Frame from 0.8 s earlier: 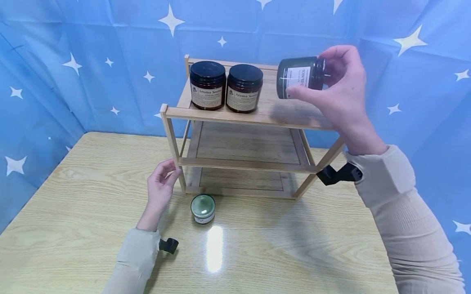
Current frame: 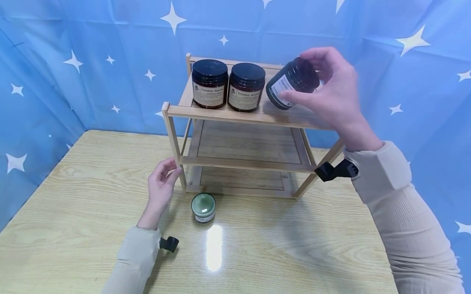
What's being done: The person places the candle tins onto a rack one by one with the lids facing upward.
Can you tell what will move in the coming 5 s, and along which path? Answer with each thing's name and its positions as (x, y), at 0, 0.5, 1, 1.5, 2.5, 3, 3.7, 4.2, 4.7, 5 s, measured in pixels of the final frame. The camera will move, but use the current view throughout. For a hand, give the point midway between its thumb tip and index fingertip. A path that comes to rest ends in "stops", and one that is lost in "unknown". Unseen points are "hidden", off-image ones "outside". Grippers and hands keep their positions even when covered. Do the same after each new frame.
dark green glass candle jar: (291, 83) (285, 89) stops
right hand: (296, 76) (287, 85) (283, 87) (283, 86) (299, 98) (277, 138) (258, 172) (251, 182) (240, 194) (236, 201)

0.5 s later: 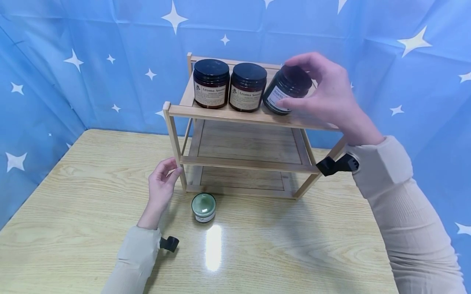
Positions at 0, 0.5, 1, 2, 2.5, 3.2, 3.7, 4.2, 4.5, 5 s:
right hand: (288, 85) (285, 87) (284, 86) (301, 99) (279, 138) (259, 172) (252, 182) (241, 195) (236, 201) (228, 207)

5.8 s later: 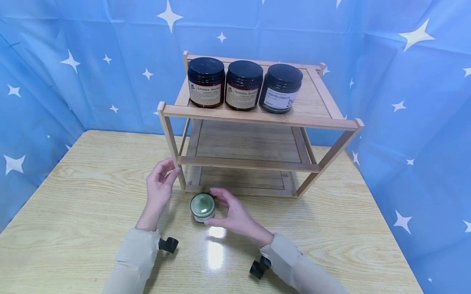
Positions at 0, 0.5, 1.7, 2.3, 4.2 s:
light green glass candle jar: (202, 207) (203, 207) (212, 204) (230, 198) (288, 179)
right hand: (213, 207) (208, 207) (217, 205) (235, 198) (295, 178)

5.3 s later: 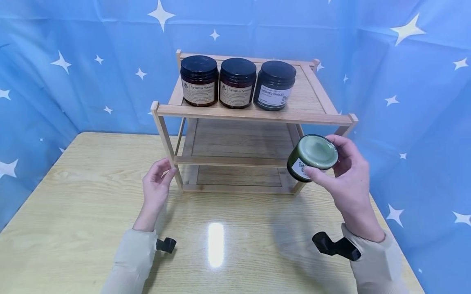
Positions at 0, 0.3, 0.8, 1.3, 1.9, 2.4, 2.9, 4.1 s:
light green glass candle jar: (312, 158) (317, 153) (326, 142) (340, 124) (347, 89) (343, 77) (336, 82) (329, 85)
right hand: (321, 154) (325, 150) (333, 139) (346, 118) (354, 82) (342, 68) (335, 81) (330, 84)

